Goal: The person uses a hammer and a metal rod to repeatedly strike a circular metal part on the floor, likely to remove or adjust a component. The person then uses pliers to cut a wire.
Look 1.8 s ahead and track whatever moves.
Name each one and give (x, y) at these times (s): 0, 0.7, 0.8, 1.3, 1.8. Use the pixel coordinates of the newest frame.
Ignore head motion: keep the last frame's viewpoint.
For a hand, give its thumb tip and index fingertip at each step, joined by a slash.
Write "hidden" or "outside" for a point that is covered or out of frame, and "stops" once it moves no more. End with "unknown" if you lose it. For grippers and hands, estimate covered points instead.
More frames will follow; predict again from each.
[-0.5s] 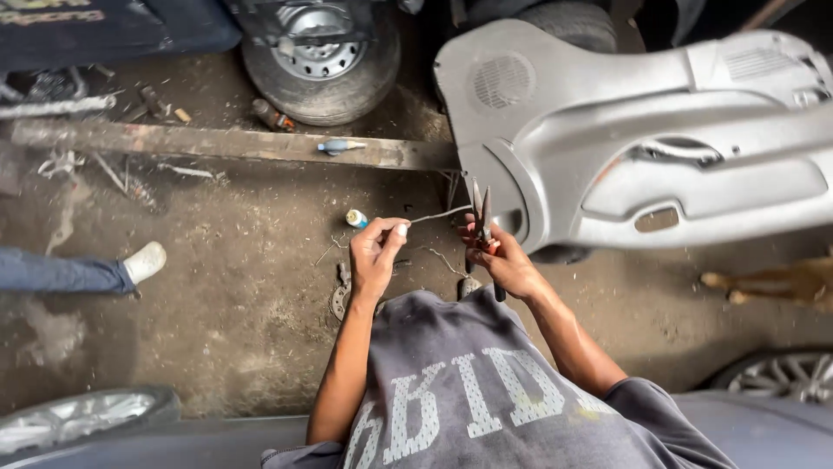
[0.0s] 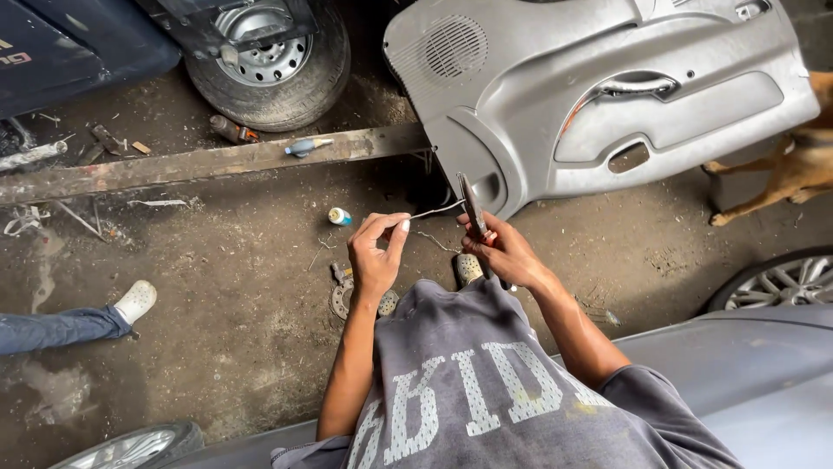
long-nose pliers: (475, 218) (477, 257) (474, 261) (469, 247) (472, 244)
thin metal wire: (436, 211) (431, 237) stops
left hand: (406, 222)/(405, 215) (405, 254)/(402, 252) (407, 252)/(404, 251) (411, 254)/(410, 250) (412, 253)/(411, 254)
right hand: (463, 243)/(461, 225) (473, 283)/(463, 258) (470, 285)/(460, 259) (461, 271)/(453, 250) (468, 262)/(463, 250)

